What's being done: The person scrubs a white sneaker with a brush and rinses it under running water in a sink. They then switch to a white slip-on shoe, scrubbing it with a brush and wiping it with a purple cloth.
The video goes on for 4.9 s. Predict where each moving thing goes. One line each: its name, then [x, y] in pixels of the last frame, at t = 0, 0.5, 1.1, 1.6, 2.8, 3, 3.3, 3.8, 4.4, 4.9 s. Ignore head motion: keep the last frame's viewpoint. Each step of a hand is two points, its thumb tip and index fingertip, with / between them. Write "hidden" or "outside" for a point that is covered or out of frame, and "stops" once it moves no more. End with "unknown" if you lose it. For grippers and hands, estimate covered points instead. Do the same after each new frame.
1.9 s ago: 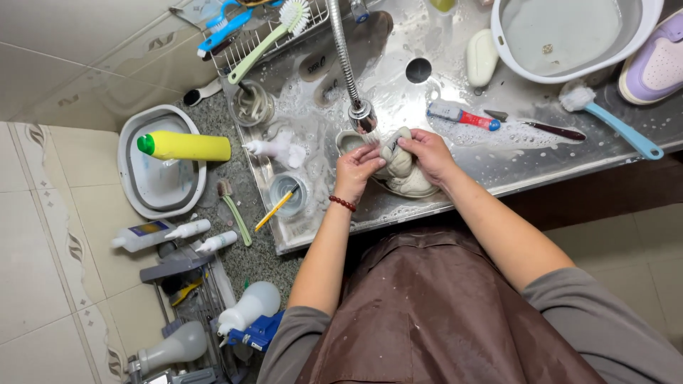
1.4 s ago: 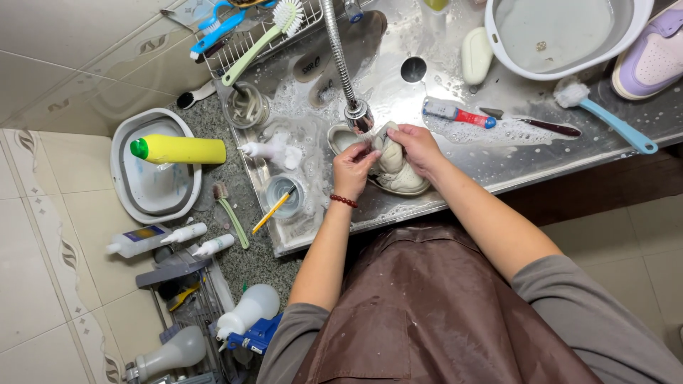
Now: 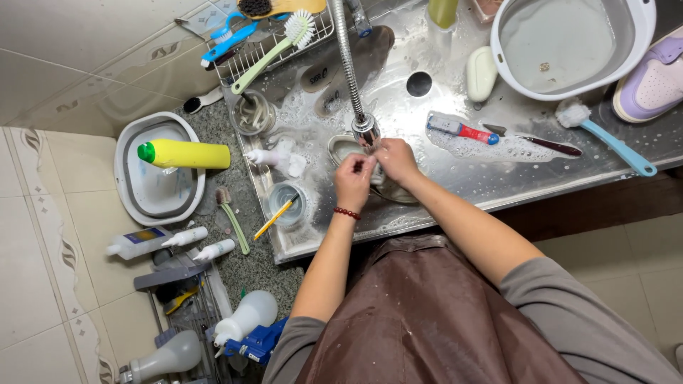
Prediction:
white sneaker with black stripes: [379, 176] [385, 169] [428, 158] [419, 147] [437, 170] [438, 167] [433, 161] [414, 156] [431, 161] [427, 167]
left hand: [368, 159]/[363, 165] [343, 141]/[336, 131] [390, 158]/[389, 156] [399, 143]/[402, 137] [369, 149]/[381, 140] [369, 143]/[380, 133] [366, 142]/[378, 134] [409, 161]/[409, 147] [397, 152]/[391, 146] [388, 156]/[381, 156]
right hand: [377, 148]/[376, 154] [434, 164]/[424, 158] [445, 153]/[436, 132] [411, 183]/[406, 164] [500, 159]/[494, 147] [499, 162]/[495, 150] [508, 160]/[508, 150] [423, 217]/[414, 199] [446, 195]/[438, 174] [444, 189]/[437, 172]

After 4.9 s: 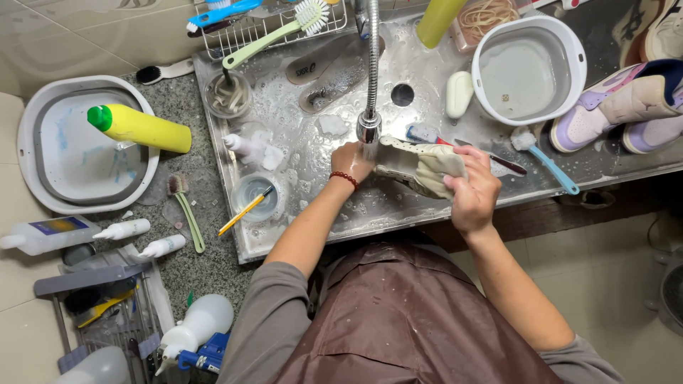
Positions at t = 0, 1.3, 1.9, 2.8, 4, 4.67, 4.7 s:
white sneaker with black stripes: [418, 167] [430, 158] [424, 159] [368, 165] [355, 174] [364, 175] [365, 173]
left hand: [372, 157]/[363, 156] [375, 157]/[378, 148] [379, 163]/[394, 136] [345, 163]/[353, 169] [366, 187]/[331, 152] [354, 183]/[335, 159] [355, 182]/[337, 159]
right hand: [450, 182]/[443, 166] [466, 176]/[459, 163] [471, 150]/[455, 140] [389, 159]/[396, 168] [368, 159]/[367, 152] [375, 162]/[372, 152] [375, 159]/[372, 151]

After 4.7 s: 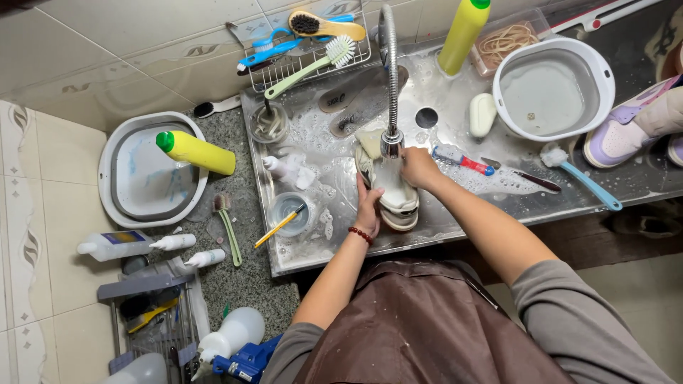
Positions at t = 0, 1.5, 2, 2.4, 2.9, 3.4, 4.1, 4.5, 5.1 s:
white sneaker with black stripes: [390, 183] [384, 191] [376, 188] [373, 184] [371, 187] [360, 198] [368, 200] [371, 198] [369, 208]
left hand: [380, 191]/[363, 172] [366, 189]/[381, 185] [360, 193]/[366, 185] [367, 196]/[370, 189] [338, 193]/[371, 178] [318, 191]/[351, 183] [349, 187]/[355, 166] [354, 190]/[353, 166] [346, 201]/[352, 172]
right hand: [400, 171]/[397, 163] [365, 178]/[365, 171] [369, 173]/[365, 168] [373, 147]/[348, 166] [366, 155]/[349, 166] [337, 194]/[337, 204] [372, 183]/[364, 178] [367, 188]/[365, 169] [377, 175]/[381, 169]

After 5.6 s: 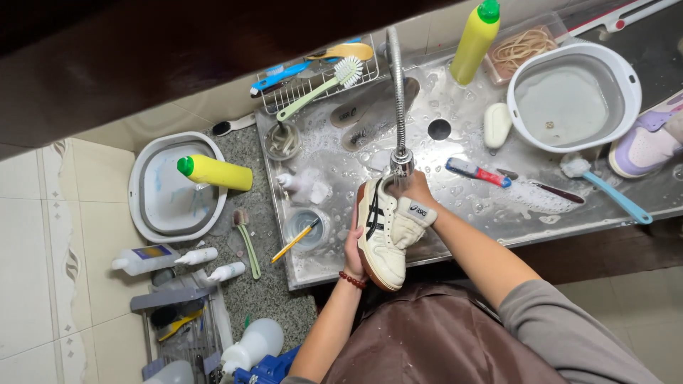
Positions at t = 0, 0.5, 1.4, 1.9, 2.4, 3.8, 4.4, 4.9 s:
white sneaker with black stripes: [384, 229] [374, 233] [373, 232] [373, 238] [371, 181] [389, 152] [422, 174] [438, 170]
left hand: [362, 229]/[364, 194] [351, 219]/[368, 192] [352, 213]/[373, 211] [354, 218]/[368, 220] [399, 212]/[357, 194] [401, 198]/[390, 188] [389, 208]/[393, 213] [407, 192]/[399, 185]
right hand: [389, 189]/[392, 181] [388, 197]/[384, 186] [397, 205]/[396, 192] [408, 208]/[413, 201] [405, 205]/[405, 202] [411, 202]/[409, 208] [444, 150]/[448, 148] [461, 153]/[461, 147]

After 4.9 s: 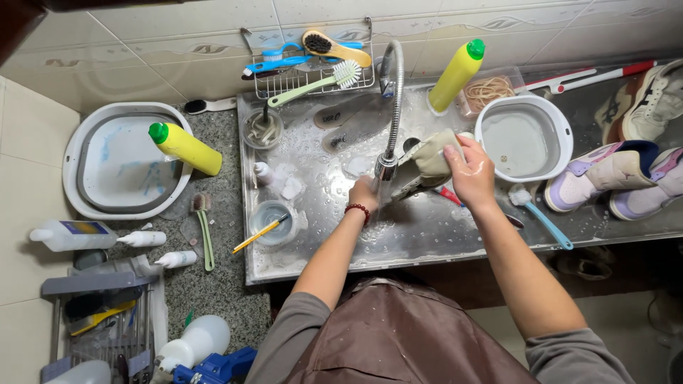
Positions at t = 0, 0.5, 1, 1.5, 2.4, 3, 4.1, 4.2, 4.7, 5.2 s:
white sneaker with black stripes: [418, 169] [419, 189] [426, 203] [421, 206] [428, 205] [442, 198] [416, 192] [407, 187] [376, 159] [361, 163]
left hand: [382, 191]/[375, 183] [407, 179]/[417, 179] [378, 184]/[376, 170] [368, 195]/[367, 170] [382, 187]/[377, 190] [375, 194]/[374, 195] [384, 198]/[386, 181] [381, 195]/[383, 183] [366, 195]/[353, 169] [363, 189]/[348, 168]
right hand: [447, 148]/[447, 145] [407, 228]/[409, 215] [462, 214]/[462, 203] [467, 215]/[464, 201] [465, 227]/[463, 215] [486, 200]/[482, 189] [456, 181]/[446, 174] [446, 167]/[441, 153] [369, 200]/[372, 204] [376, 201]/[374, 197]

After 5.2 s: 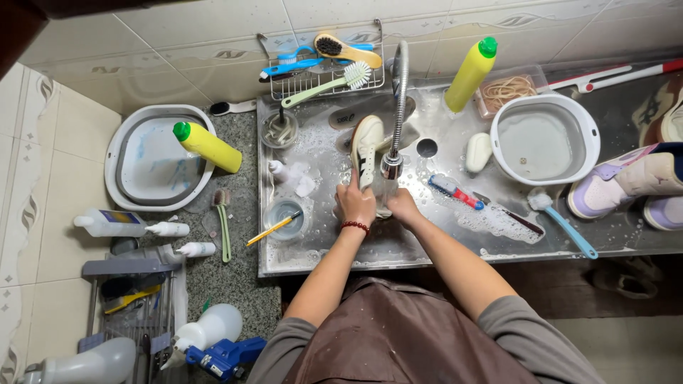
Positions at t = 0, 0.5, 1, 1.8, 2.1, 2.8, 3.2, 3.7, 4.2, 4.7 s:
white sneaker with black stripes: [369, 162] [366, 173] [372, 179] [406, 194] [412, 194] [410, 209] [407, 191] [400, 193] [410, 195] [384, 181]
left hand: [369, 188]/[355, 167] [367, 195]/[350, 184] [382, 205]/[358, 187] [386, 188]/[386, 183] [391, 192]/[391, 188] [396, 206]/[399, 192] [385, 180]/[382, 177] [381, 173]/[380, 175] [391, 190]/[387, 181] [372, 181]/[367, 169]
right hand: [385, 201]/[383, 196] [387, 194]/[390, 182] [386, 190]/[389, 183] [417, 197]/[421, 197] [438, 202]/[424, 192] [433, 215]/[417, 218] [427, 195]/[409, 202] [417, 201]/[407, 209] [435, 191]/[412, 193] [417, 180]/[388, 188]

